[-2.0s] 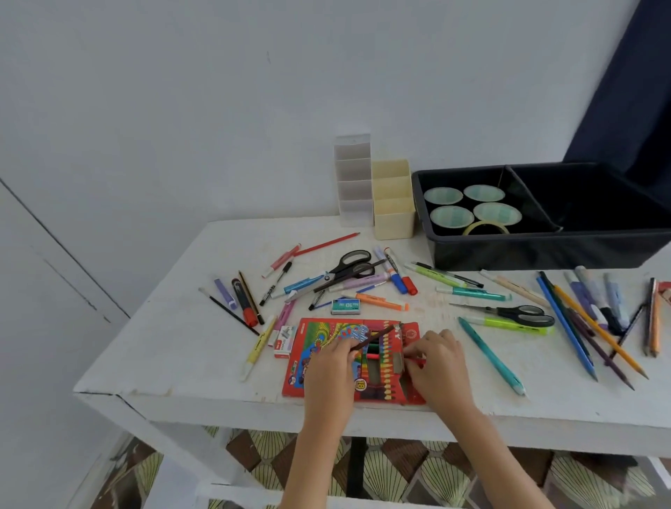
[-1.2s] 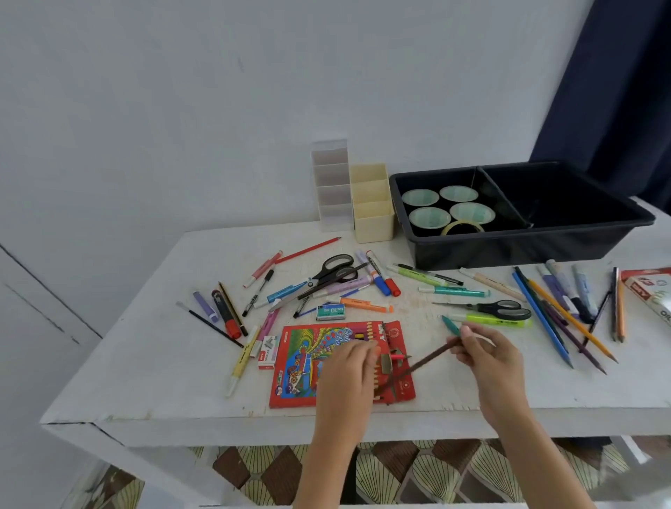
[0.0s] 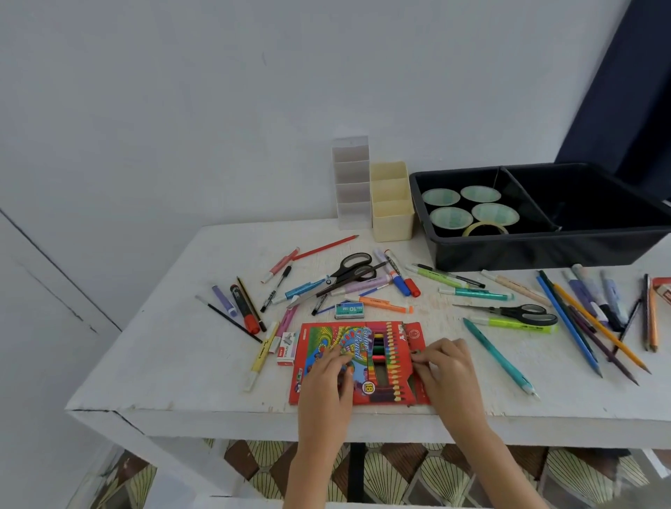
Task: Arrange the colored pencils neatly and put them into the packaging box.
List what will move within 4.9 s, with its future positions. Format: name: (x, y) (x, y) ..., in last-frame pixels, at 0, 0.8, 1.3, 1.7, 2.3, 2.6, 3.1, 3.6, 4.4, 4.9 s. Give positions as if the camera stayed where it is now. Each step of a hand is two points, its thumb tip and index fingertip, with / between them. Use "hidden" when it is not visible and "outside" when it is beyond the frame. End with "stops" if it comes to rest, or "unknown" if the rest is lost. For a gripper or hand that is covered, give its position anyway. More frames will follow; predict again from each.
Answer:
red colored pencil: (326, 247) (326, 247) (319, 243) (320, 252) (386, 263) (461, 282) (619, 319) (630, 326) (452, 372) hidden
blue colored pencil: (570, 326) (570, 326) (570, 326) (570, 326) (570, 326) (570, 326) (570, 326) (579, 311) (361, 333) (359, 342)
left hand: (350, 364)/(350, 344) (325, 324)/(328, 312) (280, 270)/(286, 262) (277, 274)/(283, 266) (358, 276)/(367, 268) (420, 277)/(430, 272) (548, 304)/(578, 295) (538, 330)/(561, 314) (344, 344)/(343, 334) (342, 353)/(341, 342)
right hand: (415, 371)/(416, 362) (368, 321)/(361, 318) (331, 246)/(321, 238) (328, 249)/(323, 249) (403, 274)/(396, 268) (486, 291)/(477, 284) (636, 344)/(634, 338) (639, 358)/(636, 341) (475, 362)/(464, 362) (419, 378)/(417, 360)

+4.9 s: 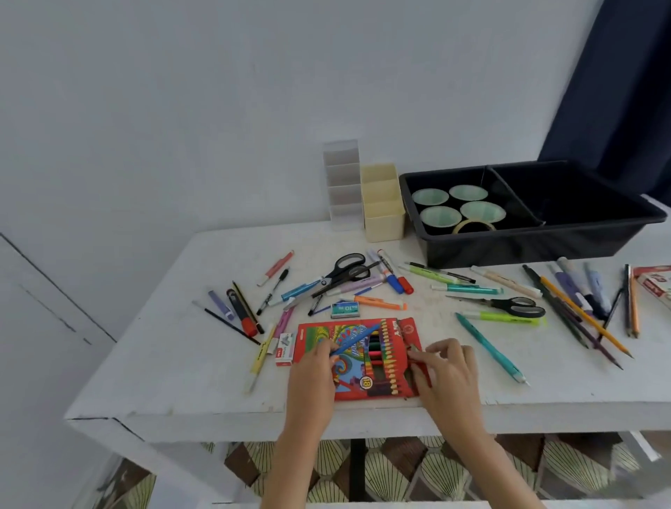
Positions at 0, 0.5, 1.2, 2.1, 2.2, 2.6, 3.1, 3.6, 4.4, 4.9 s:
blue colored pencil: (355, 339) (374, 342) (446, 359) hidden hidden hidden hidden hidden hidden hidden
yellow colored pencil: (587, 317) (587, 317) (587, 317) (587, 317) (587, 317) (587, 317) (568, 303) (585, 304) (591, 302) (513, 336)
dark purple colored pencil: (593, 339) (593, 339) (593, 339) (593, 339) (593, 339) (593, 339) (585, 332) (577, 326) (600, 324) (446, 315)
left hand: (339, 351)/(337, 341) (350, 354)/(352, 340) (354, 364)/(349, 348) (365, 386)/(356, 368) (364, 388)/(354, 368) (388, 361)/(383, 344) (527, 328)/(532, 314) (588, 365)/(614, 341) (615, 359)/(640, 342) (497, 337)/(510, 298)
right hand: (415, 372)/(412, 355) (421, 351)/(421, 334) (492, 340)/(500, 333) (407, 354)/(413, 334) (402, 362)/(410, 332) (425, 344)/(424, 324) (594, 336)/(582, 319) (644, 329)/(633, 323) (650, 333)/(642, 324) (570, 336)/(555, 330)

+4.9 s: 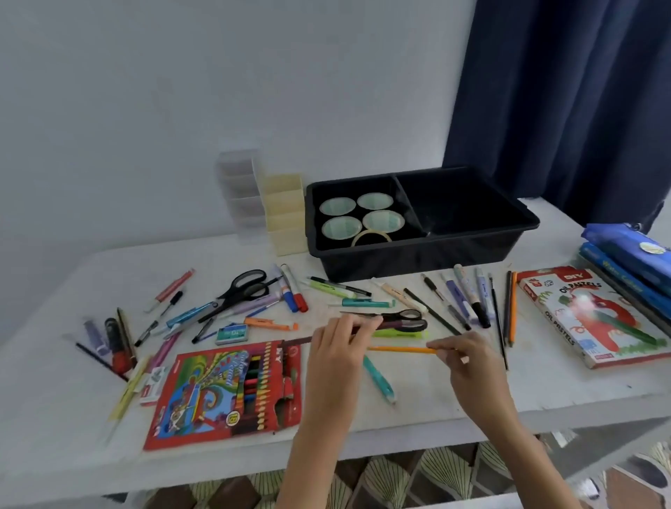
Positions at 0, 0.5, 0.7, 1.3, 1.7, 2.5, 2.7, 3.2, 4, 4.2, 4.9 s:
yellow colored pencil: (404, 349) (313, 398) (288, 407) hidden hidden hidden hidden hidden hidden hidden hidden
dark purple colored pencil: (320, 338) (155, 431) (155, 439) (237, 392) (303, 391) (273, 409) hidden hidden hidden hidden hidden
orange colored pencil: (514, 307) (514, 307) (514, 307) (514, 307) (514, 307) (514, 307) (514, 307) (514, 307) (514, 307) (512, 301) (543, 302)
left hand: (365, 360)/(375, 318) (220, 400)/(229, 359) (221, 407)/(234, 369) (233, 422)/(248, 380) (260, 393)/(269, 373) (243, 434)/(234, 372) (235, 444)/(237, 376) (246, 406)/(244, 371) (451, 321)/(461, 309) (483, 322)/(492, 314) (530, 349)/(526, 332)
right hand: (441, 351)/(427, 345) (368, 388)/(353, 382) (318, 407)/(312, 397) (290, 386)/(281, 377) (356, 366)/(360, 361) (287, 415)/(291, 405) (271, 420)/(282, 408) (288, 393)/(288, 398) (500, 320)/(497, 317) (509, 323)/(519, 313) (560, 338)/(563, 330)

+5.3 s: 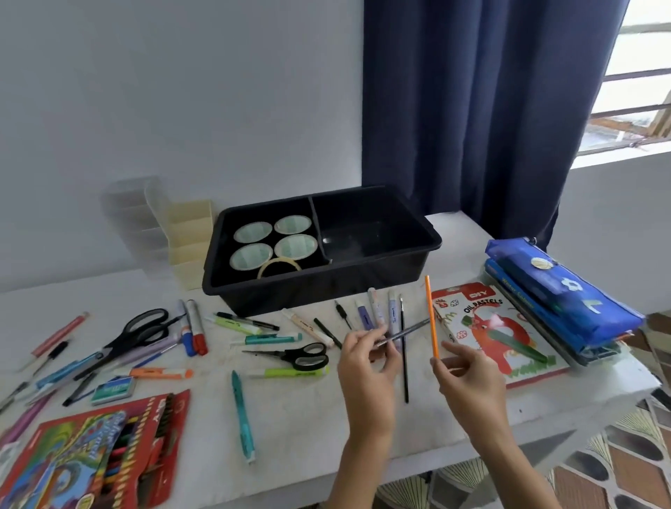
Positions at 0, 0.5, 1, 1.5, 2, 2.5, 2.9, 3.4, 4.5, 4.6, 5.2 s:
orange colored pencil: (432, 318) (303, 333) (254, 442) (196, 462) hidden hidden hidden hidden hidden hidden hidden
dark gray colored pencil: (401, 334) (204, 363) (48, 450) (64, 482) (69, 482) (209, 447) (220, 454) (182, 473) hidden hidden hidden
left hand: (392, 342)/(385, 319) (179, 371)/(177, 347) (73, 471)/(87, 436) (111, 497)/(112, 484) (112, 501)/(120, 477) (122, 491)/(123, 460) outside/(104, 472) outside/(110, 476) (217, 426)/(235, 403) (238, 412)/(254, 390) (215, 411)/(231, 402)
right hand: (433, 356)/(441, 339) (322, 374)/(313, 366) (293, 432)/(268, 431) (200, 475)/(181, 467) (150, 482)/(133, 467) (208, 446)/(204, 438) (241, 436)/(243, 427) (166, 492)/(155, 481) (305, 408)/(281, 397) (341, 390)/(331, 375) (358, 391)/(350, 375)

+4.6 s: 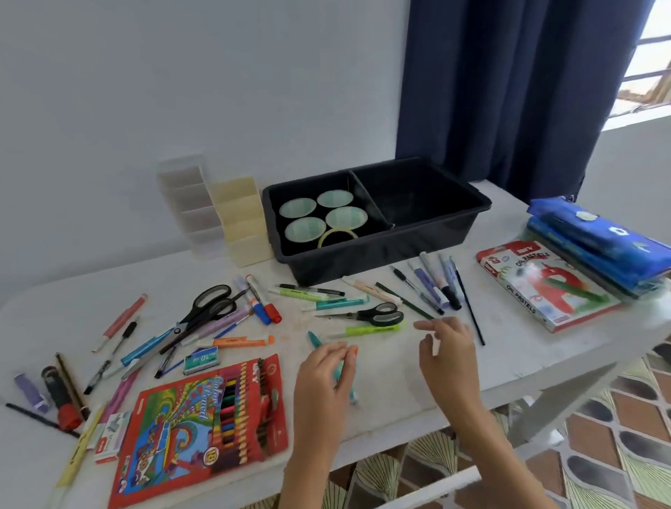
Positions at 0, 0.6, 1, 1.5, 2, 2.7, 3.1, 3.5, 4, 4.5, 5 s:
dark green colored pencil: (414, 307) (404, 301) (329, 401) (303, 414) (305, 410) (273, 425) hidden hidden hidden hidden hidden
left hand: (358, 355)/(355, 341) (334, 358)/(335, 353) (234, 429)/(237, 430) (225, 456)/(235, 450) (224, 466)/(234, 448) (227, 469)/(239, 449) (227, 472)/(238, 447) (228, 475)/(240, 448) (230, 469)/(237, 452) (212, 389)/(209, 366) (185, 351)/(191, 337)
right hand: (429, 337)/(416, 325) (444, 337)/(431, 325) (384, 386)/(363, 386) (354, 420)/(327, 409) (349, 404)/(323, 400) (281, 431)/(272, 422) (280, 434)/(264, 430) (278, 436)/(267, 413) (272, 443)/(270, 412) (252, 348)/(236, 346) (233, 308)/(218, 306)

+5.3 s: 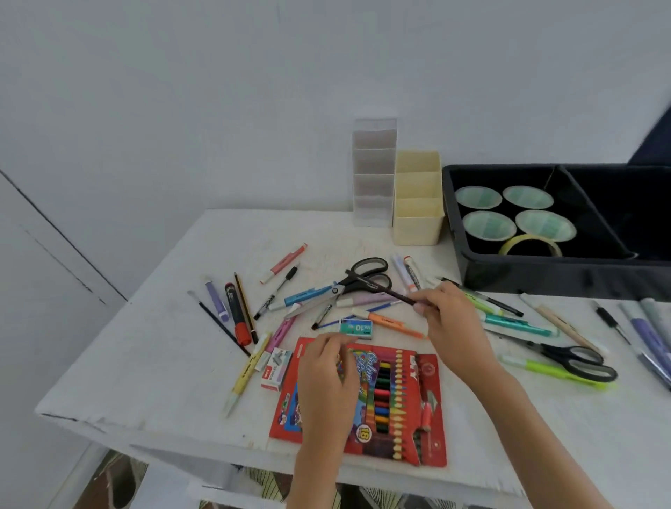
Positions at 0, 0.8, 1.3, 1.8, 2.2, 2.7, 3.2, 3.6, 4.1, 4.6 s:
red colored pencil box: (360, 399) (360, 399) (360, 399) (360, 399) (354, 397) (354, 413) (396, 384) (419, 356) (446, 351) outside
dark brown colored pencil: (382, 289) (475, 453) (465, 441) (421, 424) hidden hidden hidden hidden hidden hidden
left hand: (346, 349)/(354, 338) (384, 423)/(382, 420) (388, 427)/(379, 426) (379, 421)/(375, 393) (305, 404)/(288, 393) (319, 417)/(303, 408) (369, 420)/(360, 387) (383, 395)/(373, 372) (416, 397)/(411, 377) outside/(667, 388)
right hand: (422, 302)/(407, 291) (541, 455)/(506, 447) (519, 448)/(486, 430) (425, 436)/(415, 423) (438, 431)/(427, 410) (438, 441)/(431, 408) (426, 402)/(449, 380) (460, 374)/(497, 322) (487, 410)/(502, 382) outside

